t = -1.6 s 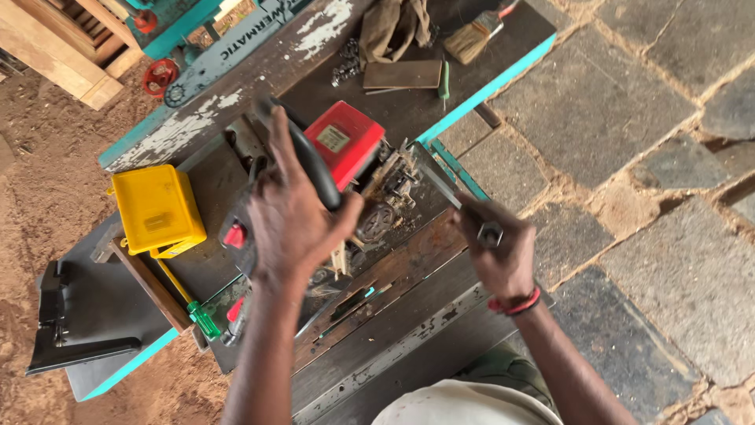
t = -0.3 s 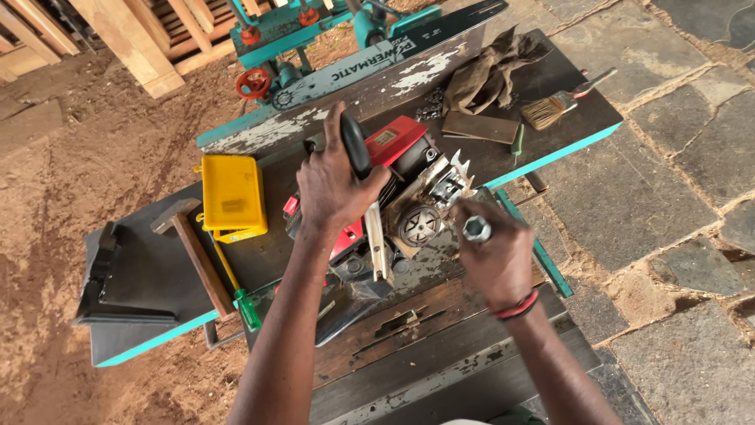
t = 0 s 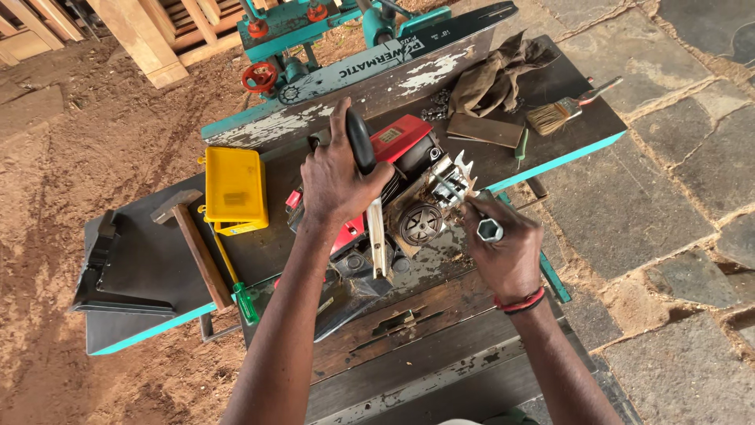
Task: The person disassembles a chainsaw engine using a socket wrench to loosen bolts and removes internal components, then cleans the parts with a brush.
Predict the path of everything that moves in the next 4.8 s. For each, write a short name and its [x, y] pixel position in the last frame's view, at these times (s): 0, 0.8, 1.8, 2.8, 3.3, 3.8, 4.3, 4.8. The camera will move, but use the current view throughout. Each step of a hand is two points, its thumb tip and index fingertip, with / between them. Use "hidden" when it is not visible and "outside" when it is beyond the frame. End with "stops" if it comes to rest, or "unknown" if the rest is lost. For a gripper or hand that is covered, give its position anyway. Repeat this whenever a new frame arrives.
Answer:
metal T-shaped socket wrench: [477, 215] [478, 217] [475, 221] [486, 212] [487, 215] [484, 217] [525, 185] [489, 219]
right hand: [467, 207]/[467, 202] [472, 208]/[472, 205] [469, 218]/[469, 210] [479, 207]/[476, 203] [488, 207]/[481, 204] [482, 215]/[481, 208] [520, 178]/[519, 180] [485, 216]/[483, 209]

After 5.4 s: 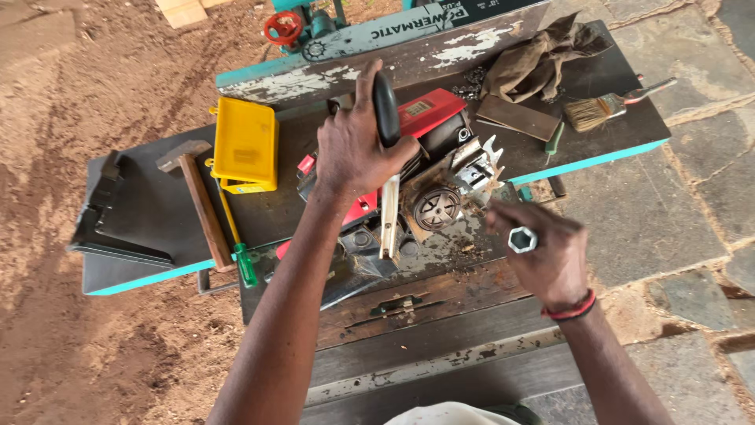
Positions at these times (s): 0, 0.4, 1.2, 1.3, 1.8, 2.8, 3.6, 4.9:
metal T-shaped socket wrench: [501, 222] [494, 205] [510, 192] [511, 187] [505, 163] [486, 177] [473, 156] [480, 155]
right hand: [503, 206]/[496, 201] [499, 209]/[497, 199] [509, 189]/[505, 186] [512, 183]/[512, 178] [503, 161]/[504, 158] [482, 177]/[484, 171] [470, 159]/[472, 153] [480, 158]/[489, 149]

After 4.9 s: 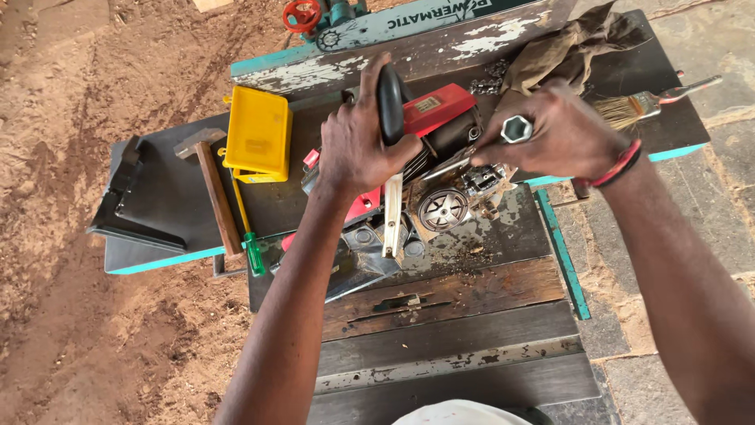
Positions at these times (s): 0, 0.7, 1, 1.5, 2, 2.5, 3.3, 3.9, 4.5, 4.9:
metal T-shaped socket wrench: [481, 153] [507, 140] [512, 144] [501, 147] [484, 144] [452, 142] [443, 149] [483, 182] [488, 169] [478, 151]
left hand: [411, 139]/[379, 50] [407, 133]/[378, 46] [409, 135]/[375, 50] [411, 135]/[377, 50] [411, 134]/[380, 49] [401, 134]/[373, 44] [405, 122]/[375, 49] [399, 113]/[382, 37] [395, 116]/[383, 42] [401, 109]/[385, 39]
right hand: [481, 157]/[491, 148] [511, 142]/[517, 130] [513, 138]/[526, 111] [500, 137]/[511, 133] [479, 141]/[502, 142] [440, 142]/[459, 130] [453, 154]/[453, 138] [485, 191]/[485, 183] [492, 166]/[489, 164] [478, 152]/[480, 149]

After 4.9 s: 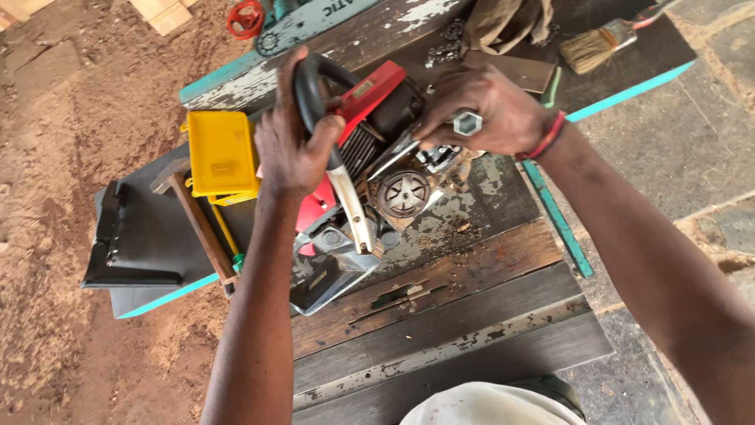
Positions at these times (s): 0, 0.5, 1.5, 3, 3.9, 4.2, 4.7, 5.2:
red and black chainsaw body: [359, 172] [354, 179] [370, 188] [363, 187] [355, 167] [343, 165] [334, 165] [336, 163]
metal T-shaped socket wrench: [425, 138] [414, 180] [414, 267] [430, 267] [435, 258] [433, 262] [415, 242] [421, 251]
left hand: [332, 111]/[296, 42] [329, 113]/[292, 46] [348, 121]/[306, 51] [345, 123]/[303, 56] [324, 106]/[294, 46] [300, 94]/[294, 60] [294, 93]/[284, 60] [302, 93]/[275, 46]
right hand: [425, 139]/[426, 136] [420, 180]/[414, 175] [407, 270]/[406, 243] [430, 271]/[424, 253] [444, 274]/[435, 250] [433, 273]/[428, 255] [416, 246]/[411, 227] [428, 256]/[425, 240]

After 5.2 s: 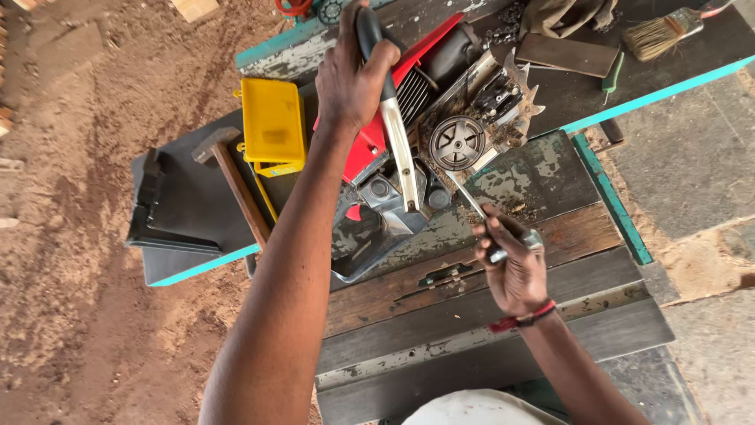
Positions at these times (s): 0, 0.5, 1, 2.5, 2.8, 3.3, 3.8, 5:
red and black chainsaw body: [409, 128] [413, 130] [416, 129] [425, 131] [418, 132] [416, 129] [420, 127] [425, 134]
metal T-shaped socket wrench: [488, 222] [477, 203] [480, 218] [553, 79] [497, 79] [485, 78] [491, 70] [445, 112]
left hand: [390, 51]/[364, 4] [396, 45]/[379, 41] [399, 45]/[365, 11] [427, 51]/outside [423, 49]/outside [423, 50]/outside [425, 52]/outside [421, 53]/outside
right hand: [497, 226]/[491, 211] [482, 197]/[474, 181] [491, 219]/[485, 206] [560, 91]/[554, 88] [496, 84]/[499, 74] [484, 72]/[476, 58] [491, 59]/[492, 56] [454, 116]/[482, 95]

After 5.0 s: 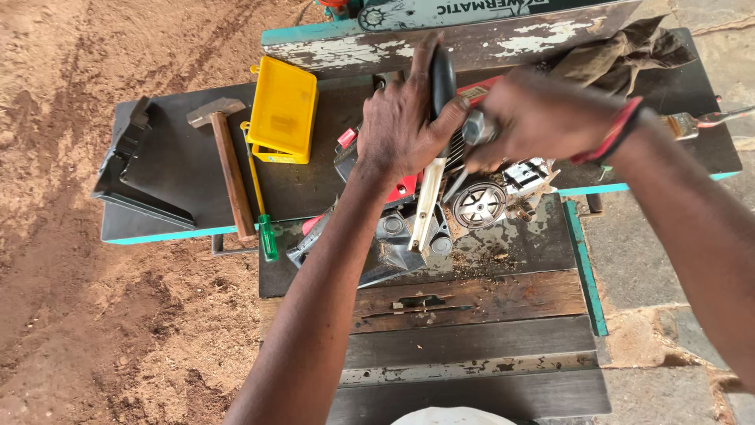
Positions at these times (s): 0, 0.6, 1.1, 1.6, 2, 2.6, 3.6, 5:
red and black chainsaw body: [444, 175] [432, 167] [437, 164] [438, 158] [438, 163] [441, 159] [421, 158] [433, 159]
metal T-shaped socket wrench: [468, 159] [483, 267] [464, 266] [458, 248] [458, 253] [460, 266] [477, 276] [523, 269]
left hand: [465, 98]/[428, 25] [445, 78]/[418, 22] [457, 73]/[424, 14] [457, 63]/[414, 18] [454, 72]/[422, 23] [457, 72]/[423, 18] [427, 70]/[409, 18] [431, 68]/[425, 14]
right hand: [476, 166]/[508, 155] [499, 278]/[491, 249] [450, 282]/[458, 247] [452, 258]/[462, 230] [448, 262]/[467, 234] [450, 266]/[466, 235] [478, 276]/[482, 258] [528, 275]/[518, 263]

